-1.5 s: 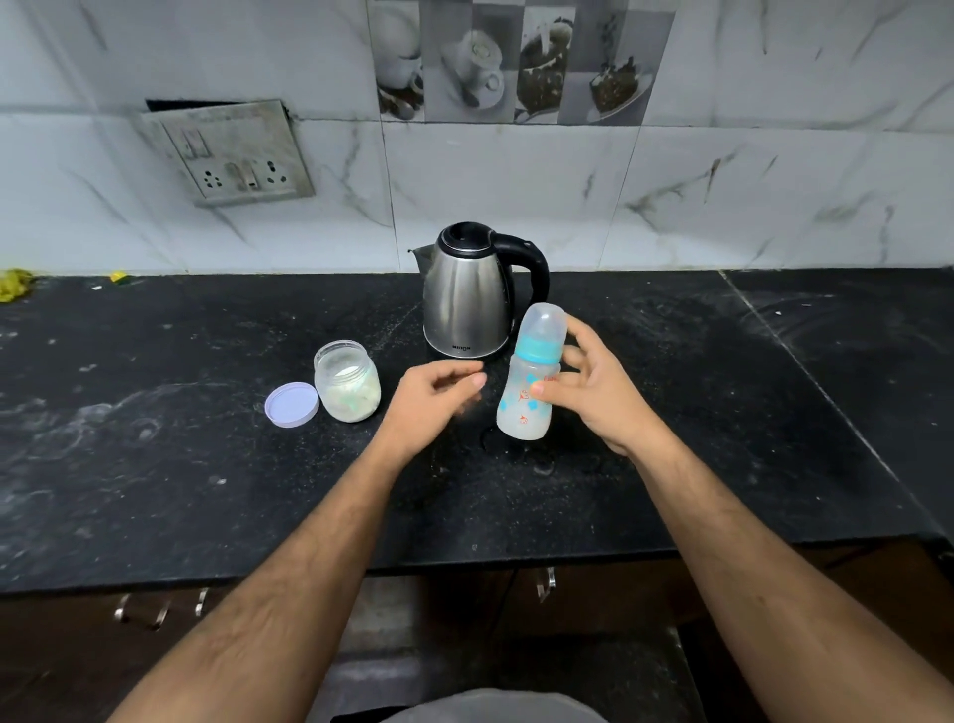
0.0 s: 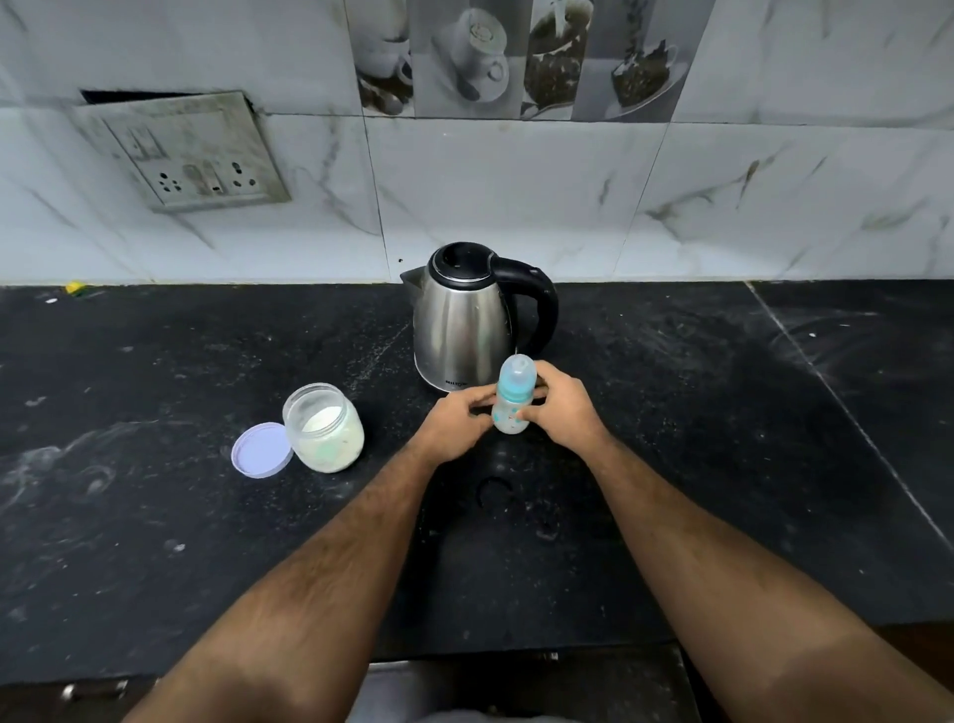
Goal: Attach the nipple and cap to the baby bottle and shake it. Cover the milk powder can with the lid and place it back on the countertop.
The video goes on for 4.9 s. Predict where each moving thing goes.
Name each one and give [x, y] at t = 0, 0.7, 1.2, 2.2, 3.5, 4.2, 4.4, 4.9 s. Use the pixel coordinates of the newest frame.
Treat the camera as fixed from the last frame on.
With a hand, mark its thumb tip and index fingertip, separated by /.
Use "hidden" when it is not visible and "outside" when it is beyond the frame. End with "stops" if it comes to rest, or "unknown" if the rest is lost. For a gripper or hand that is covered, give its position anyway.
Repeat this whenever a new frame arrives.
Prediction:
clear milk powder jar: [324, 428] [324, 428] [324, 428] [326, 427] [416, 451] [383, 424] [370, 416] [375, 410]
lavender round lid: [262, 449] [262, 449] [262, 449] [267, 446] [301, 421] [387, 355] [384, 342] [367, 342]
left hand: [489, 427]/[512, 388] [471, 435]/[476, 396] [411, 506]/[412, 468] [275, 469]/[257, 411] [283, 391]/[301, 413] [369, 354]/[377, 367] [364, 342]/[371, 359] [354, 302]/[368, 343]
right hand: [518, 420]/[517, 373] [533, 428]/[553, 381] [460, 503]/[466, 471] [298, 477]/[364, 390] [383, 475]/[434, 421] [361, 427]/[384, 391] [340, 443]/[369, 391] [355, 431]/[366, 388]

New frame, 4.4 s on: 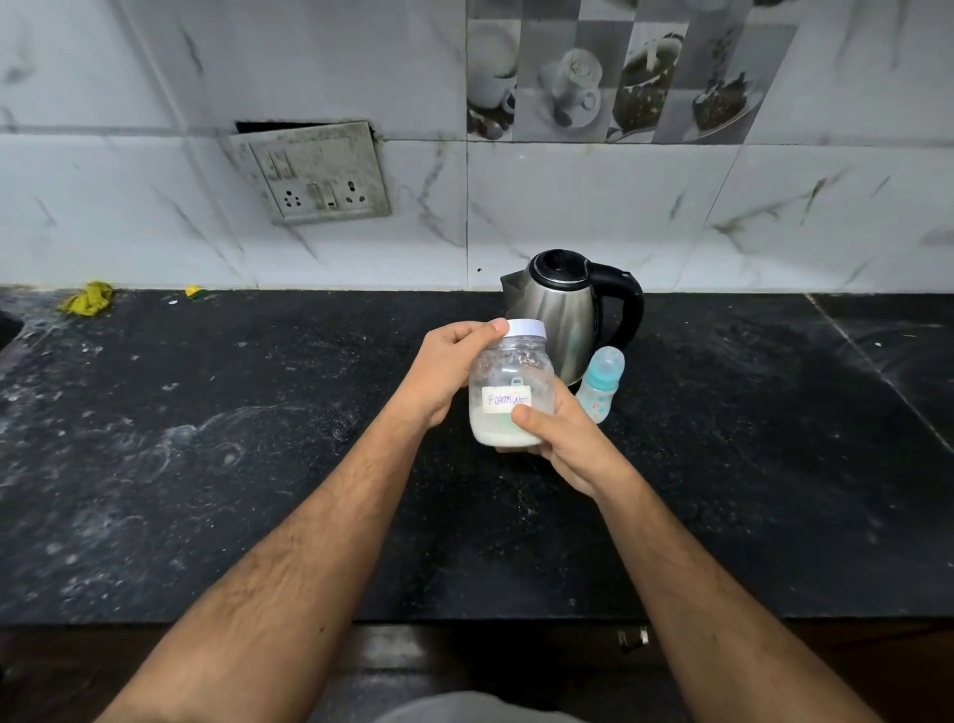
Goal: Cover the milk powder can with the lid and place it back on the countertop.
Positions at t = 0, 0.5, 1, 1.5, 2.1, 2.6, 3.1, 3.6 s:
clear milk powder jar: [511, 389] [513, 385] [512, 387] [513, 375] [514, 378] [519, 389] [526, 393] [526, 413]
lavender round lid: [519, 328] [505, 327] [513, 329] [515, 316] [516, 319] [527, 331] [531, 342] [528, 374]
left hand: [504, 327]/[507, 342] [500, 292]/[507, 328] [535, 320]/[548, 327] [511, 312]/[521, 303] [542, 329]/[530, 310] [556, 340]/[539, 328] [526, 317]/[504, 305] [516, 396]/[510, 375]
right hand: [501, 405]/[501, 371] [503, 400]/[502, 367] [497, 397]/[499, 366] [507, 391]/[498, 358] [489, 402]/[523, 349] [501, 401]/[513, 362] [507, 413]/[529, 364] [519, 437]/[538, 380]

